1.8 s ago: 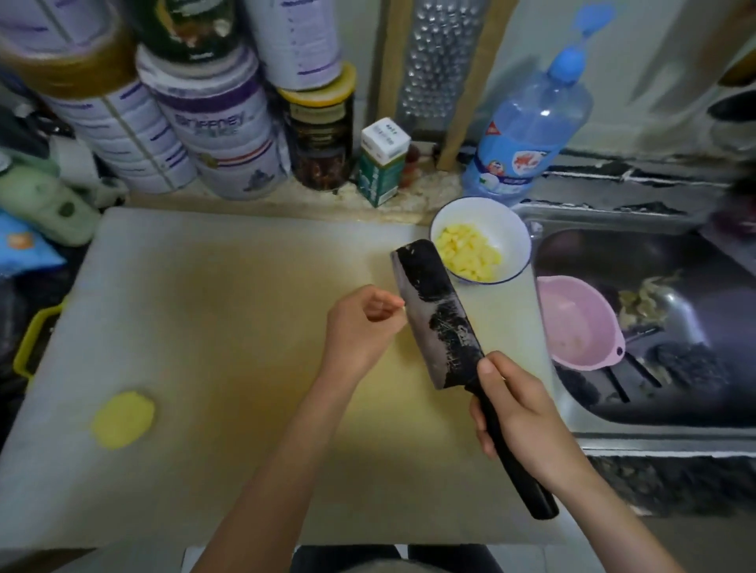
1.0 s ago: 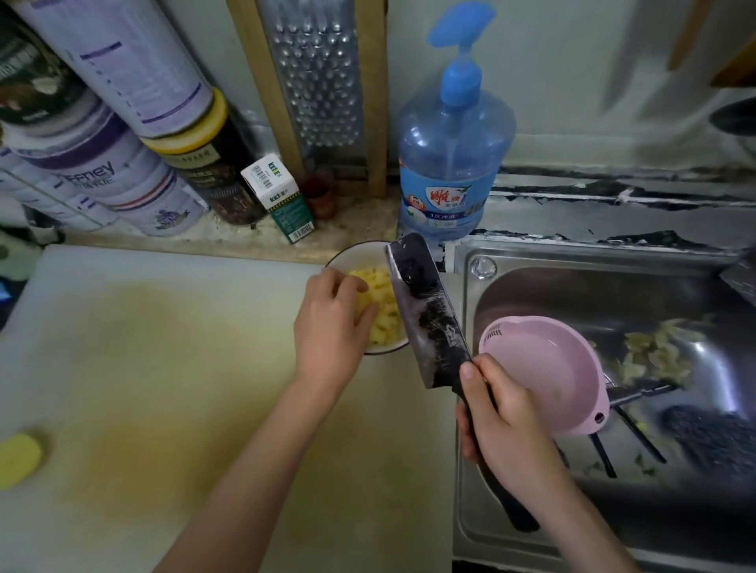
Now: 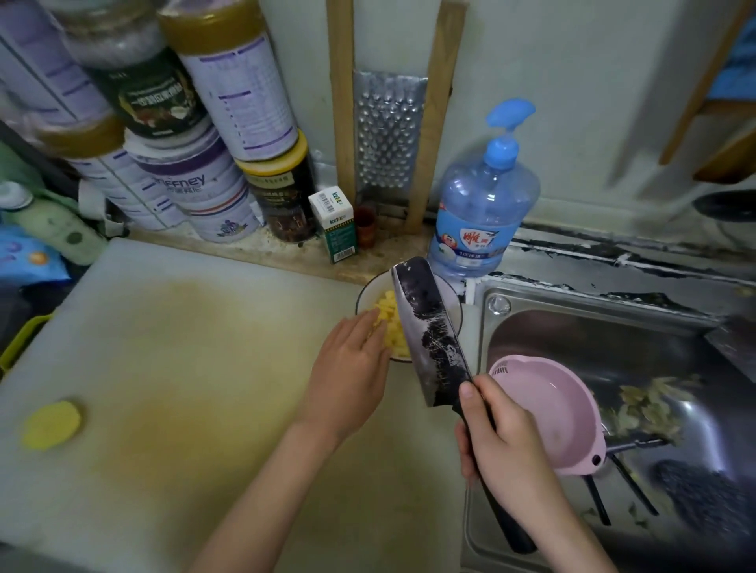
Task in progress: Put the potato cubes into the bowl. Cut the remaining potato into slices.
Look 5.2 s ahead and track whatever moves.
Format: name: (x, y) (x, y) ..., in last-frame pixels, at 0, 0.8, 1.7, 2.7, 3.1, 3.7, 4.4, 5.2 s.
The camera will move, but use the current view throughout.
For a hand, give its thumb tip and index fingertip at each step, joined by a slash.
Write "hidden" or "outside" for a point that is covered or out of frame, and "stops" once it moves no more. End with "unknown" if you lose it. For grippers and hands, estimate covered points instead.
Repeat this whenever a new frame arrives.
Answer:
black kitchen cleaver: (444, 366) (121, 453) (102, 437) (115, 430) (115, 432) (135, 428) (133, 434) (110, 411)
peeled potato chunk: (52, 425) (52, 425) (101, 417) (132, 431) stops
left hand: (383, 349)/(380, 331) (52, 471)/(23, 438) (106, 433)/(94, 400) (135, 443)/(131, 419) (137, 442)/(131, 420) (132, 443)/(121, 418) (137, 443)/(126, 423) (136, 443)/(126, 420)
right hand: (461, 386)/(466, 418) (133, 469)/(139, 502) (104, 460)/(127, 459) (113, 457)/(139, 455) (113, 460)/(137, 466) (138, 464)/(151, 468) (122, 458)/(164, 465) (114, 453)/(131, 458)

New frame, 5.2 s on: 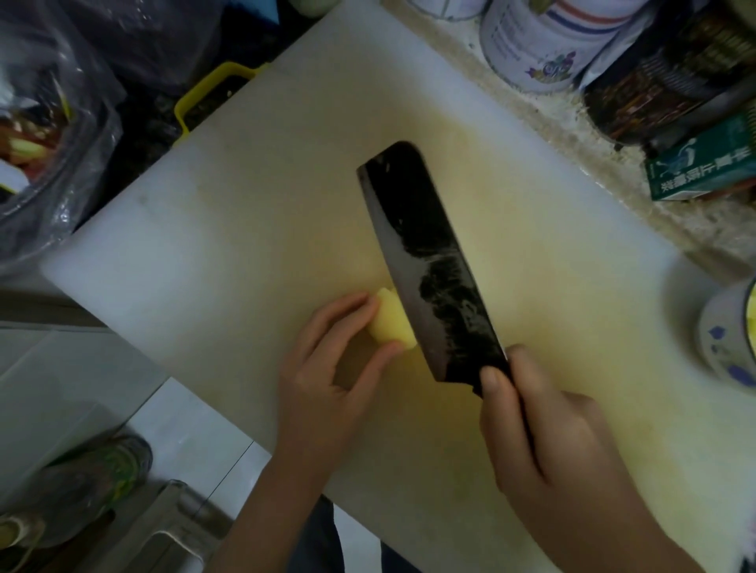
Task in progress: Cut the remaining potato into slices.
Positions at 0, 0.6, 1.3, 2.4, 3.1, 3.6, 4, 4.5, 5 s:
black kitchen cleaver: (449, 301) (447, 332) (432, 328) (399, 297) (432, 328) (424, 325) (416, 322) (394, 295) (437, 317)
right hand: (476, 385)/(481, 398) (481, 407)/(483, 417) (454, 394)/(463, 406) (424, 359)/(432, 365) (465, 395)/(470, 410) (451, 402)/(462, 408) (443, 396)/(457, 400) (420, 368)/(429, 377) (463, 394)/(473, 405)

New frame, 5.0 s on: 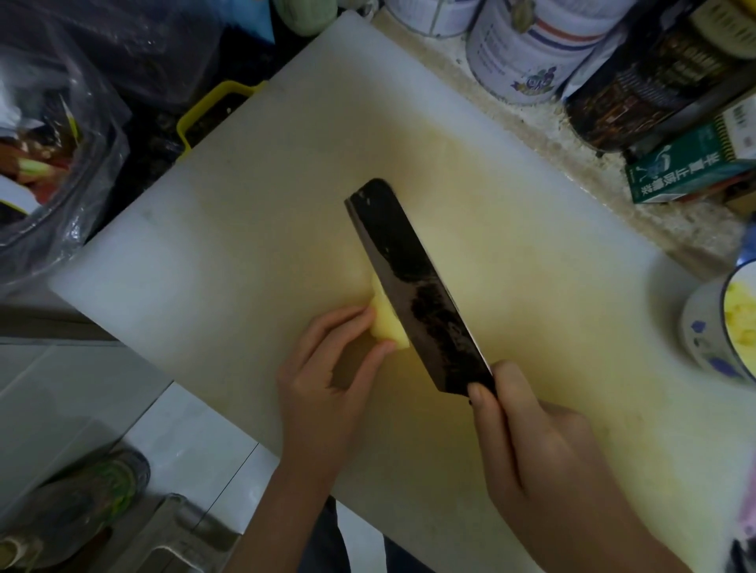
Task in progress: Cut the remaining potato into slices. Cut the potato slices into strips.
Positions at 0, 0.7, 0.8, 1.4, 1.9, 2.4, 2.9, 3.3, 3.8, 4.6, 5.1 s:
black kitchen cleaver: (437, 319) (425, 336) (422, 335) (409, 327) (399, 317) (380, 291) (419, 306) (469, 303) (533, 309) (526, 319) (516, 311)
peeled potato chunk: (386, 319) (385, 324) (384, 323) (382, 322) (385, 324) (388, 324) (367, 333) (310, 295) (303, 287) stops
stack of potato slices: (425, 306) (425, 306) (425, 306) (425, 306) (425, 306) (425, 306) (425, 306) (425, 306) (439, 309) (433, 304) (414, 316)
left hand: (383, 341)/(368, 308) (383, 343)/(368, 311) (383, 343)/(368, 311) (382, 340)/(368, 315) (382, 341)/(371, 317) (389, 341)/(374, 298) (374, 351)/(360, 313) (311, 321)/(309, 298) (423, 310)/(391, 275) (444, 323)/(412, 248) (397, 291)/(395, 270)
right hand: (464, 391)/(473, 400) (455, 408)/(466, 410) (455, 401)/(466, 410) (442, 393)/(455, 400) (428, 384)/(445, 398) (416, 379)/(429, 368) (442, 348)/(440, 343) (504, 360)/(501, 373) (559, 369)/(559, 381) (562, 370)/(554, 388) (542, 377)/(530, 384)

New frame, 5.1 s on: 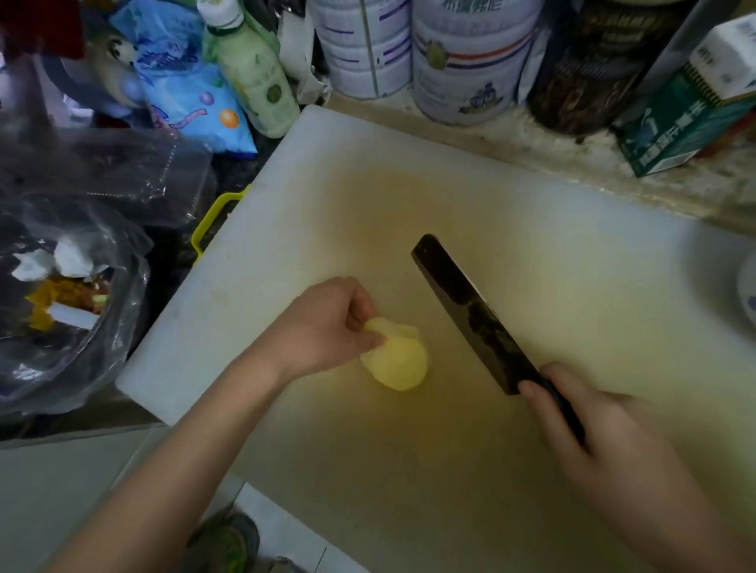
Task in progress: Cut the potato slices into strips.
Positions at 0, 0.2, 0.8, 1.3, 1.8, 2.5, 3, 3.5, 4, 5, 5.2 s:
black kitchen cleaver: (489, 333) (488, 331) (489, 340) (492, 348) (495, 349) (495, 343) (498, 357) (493, 363) (512, 333) (550, 409) (543, 413)
stack of potato slices: (397, 357) (395, 357) (388, 348) (389, 349) (397, 351) (411, 358) (429, 376) (432, 378) (446, 381) (446, 392) (449, 394)
left hand: (382, 334)/(373, 315) (379, 326)/(374, 313) (357, 290)/(366, 282) (380, 318)/(391, 313) (392, 367)/(412, 310) (412, 379)/(415, 327) (445, 389)/(414, 341) (433, 412)/(414, 348) (472, 408)/(420, 345) (429, 389)/(475, 351) (429, 389)/(480, 347)
right hand: (524, 402)/(527, 411) (516, 401)/(524, 416) (505, 408)/(514, 426) (511, 412)/(518, 430) (516, 411)/(522, 428) (520, 403)/(528, 426) (541, 422)/(547, 445) (535, 408)/(537, 435) (560, 385)/(551, 401) (568, 446)/(572, 476) (558, 451)/(563, 481)

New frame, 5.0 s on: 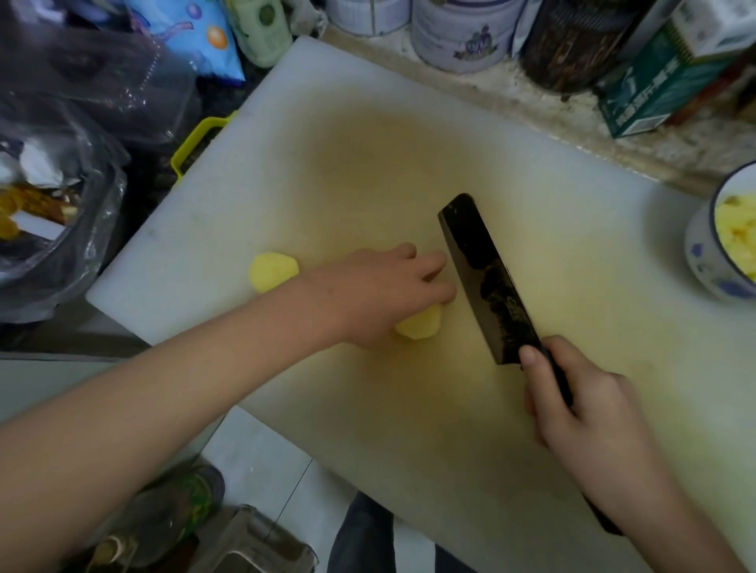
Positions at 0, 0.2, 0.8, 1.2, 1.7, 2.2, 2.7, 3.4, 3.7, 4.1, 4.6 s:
black kitchen cleaver: (510, 325) (504, 328) (467, 321) (479, 300) (467, 291) (474, 296) (460, 310) (472, 278) (462, 309) (448, 310) (447, 267)
stack of potato slices: (418, 319) (420, 321) (424, 308) (426, 306) (417, 304) stops
left hand: (402, 317)/(448, 286) (402, 317)/(453, 282) (438, 324)/(418, 275) (446, 327)/(416, 281) (420, 335)/(405, 285) (417, 324)/(402, 284) (418, 319)/(417, 296) stops
right hand: (522, 353)/(523, 384) (513, 357)/(515, 387) (477, 349)/(477, 375) (498, 332)/(500, 358) (486, 325)/(485, 349) (497, 341)/(503, 363) (473, 366)/(487, 378) (479, 310)/(486, 333) (479, 351)/(489, 372) (464, 367)/(476, 378) (456, 291)/(463, 308)

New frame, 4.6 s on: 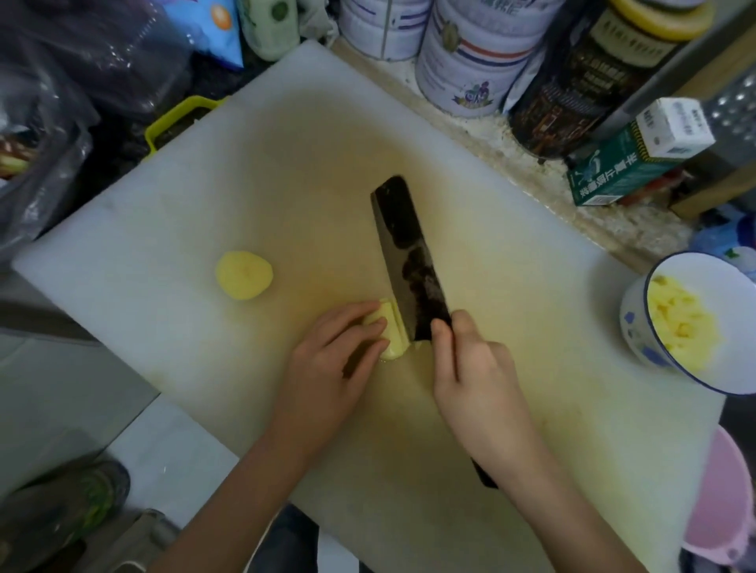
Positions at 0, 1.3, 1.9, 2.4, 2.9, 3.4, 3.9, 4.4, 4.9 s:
black kitchen cleaver: (423, 298) (411, 315) (420, 340) (409, 339) (416, 307) (406, 336) (397, 340) (420, 310) (451, 357)
left hand: (383, 338)/(382, 320) (375, 337)/(374, 323) (370, 335)/(373, 323) (371, 334)/(374, 322) (368, 333)/(372, 324) (367, 335)/(369, 327) (366, 334)/(367, 328) (352, 325)/(362, 317) (370, 351)/(358, 307)
right hand: (429, 323)/(432, 340) (419, 348)/(426, 365) (433, 379)/(438, 398) (415, 380)/(426, 391) (427, 350)/(433, 373) (419, 381)/(424, 402) (409, 383)/(414, 403) (424, 344)/(425, 360) (455, 390)/(456, 408)

